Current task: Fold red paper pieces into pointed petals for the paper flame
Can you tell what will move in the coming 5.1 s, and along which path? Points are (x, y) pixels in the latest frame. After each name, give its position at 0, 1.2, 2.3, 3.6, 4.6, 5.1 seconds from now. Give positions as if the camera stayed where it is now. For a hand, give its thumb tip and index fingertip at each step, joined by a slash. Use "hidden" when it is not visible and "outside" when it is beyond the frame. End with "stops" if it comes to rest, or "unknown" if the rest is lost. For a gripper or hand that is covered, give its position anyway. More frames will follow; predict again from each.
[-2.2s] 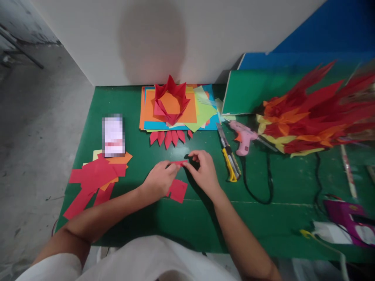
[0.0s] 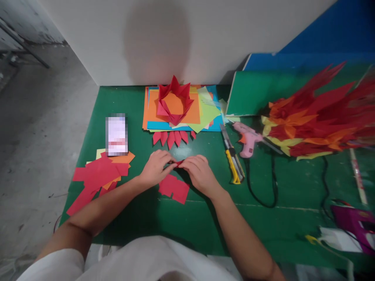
small folded red paper piece: (179, 164) (179, 164) (180, 164) (182, 165) (185, 168) (185, 169)
left hand: (177, 163)/(175, 164) (173, 165)/(172, 166) (175, 165)/(172, 166) (174, 173)/(176, 168) stops
right hand: (185, 168)/(178, 167) (180, 168)/(181, 170) (181, 170)/(177, 170) (189, 169)/(184, 170) (188, 161)/(183, 160) (188, 163)/(183, 164)

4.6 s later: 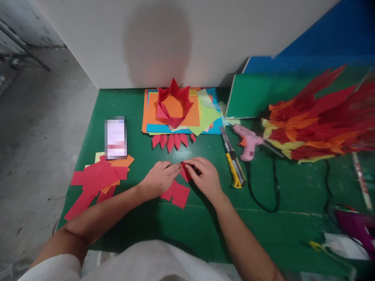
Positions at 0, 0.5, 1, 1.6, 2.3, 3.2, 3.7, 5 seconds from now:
right hand: (188, 164)/(183, 163) (188, 167)/(183, 167) (188, 167)/(182, 167) (190, 168)/(183, 167) (188, 166)/(186, 164) (188, 167)/(186, 167) (187, 169)/(184, 170) (187, 171)/(184, 171)

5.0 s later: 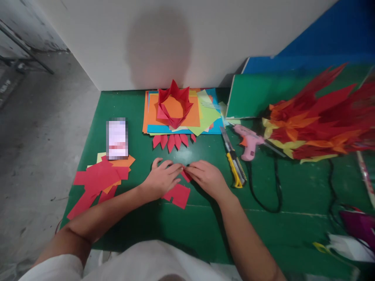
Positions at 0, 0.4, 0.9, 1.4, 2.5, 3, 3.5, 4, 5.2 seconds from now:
small folded red paper piece: (186, 174) (186, 174) (186, 173) (186, 164) stops
left hand: (180, 176)/(183, 168) (181, 177)/(182, 169) (180, 174)/(184, 169) (177, 175)/(183, 170) (170, 172)/(180, 174) (173, 170)/(181, 171) (170, 172)/(181, 172) (169, 172)/(180, 173) (182, 182)/(189, 176)
right hand: (188, 171)/(184, 171) (187, 171)/(184, 171) (191, 172)/(192, 173) (185, 174)/(185, 161) (187, 173)/(184, 171) (185, 168)/(185, 170) (185, 167)/(186, 170) (184, 167)/(186, 168) (193, 160)/(190, 160)

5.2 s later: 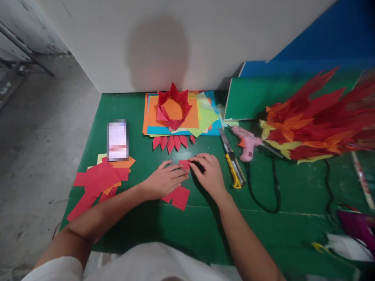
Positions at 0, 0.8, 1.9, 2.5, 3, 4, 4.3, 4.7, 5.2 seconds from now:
left hand: (181, 183)/(189, 177) (183, 183)/(188, 176) (183, 185)/(189, 176) (185, 183)/(188, 176) (187, 186)/(188, 177) (184, 193)/(188, 175) (177, 173)/(181, 169) (170, 171)/(179, 174) (168, 175)/(181, 178)
right hand: (192, 162)/(189, 161) (189, 163)/(186, 163) (189, 164)/(183, 166) (188, 164)/(184, 166) (191, 166)/(185, 166) (188, 177)/(183, 168) (189, 172)/(183, 169) (191, 168)/(182, 166) (191, 167)/(185, 169)

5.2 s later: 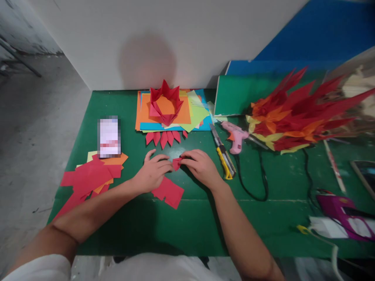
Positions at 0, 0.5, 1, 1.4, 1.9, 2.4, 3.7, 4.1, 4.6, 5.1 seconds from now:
right hand: (184, 162)/(178, 164) (178, 172)/(175, 167) (176, 174)/(174, 171) (177, 173)/(174, 170) (176, 167)/(176, 170) (175, 166)/(176, 168) (178, 169)/(177, 171) (178, 167)/(178, 170) stops

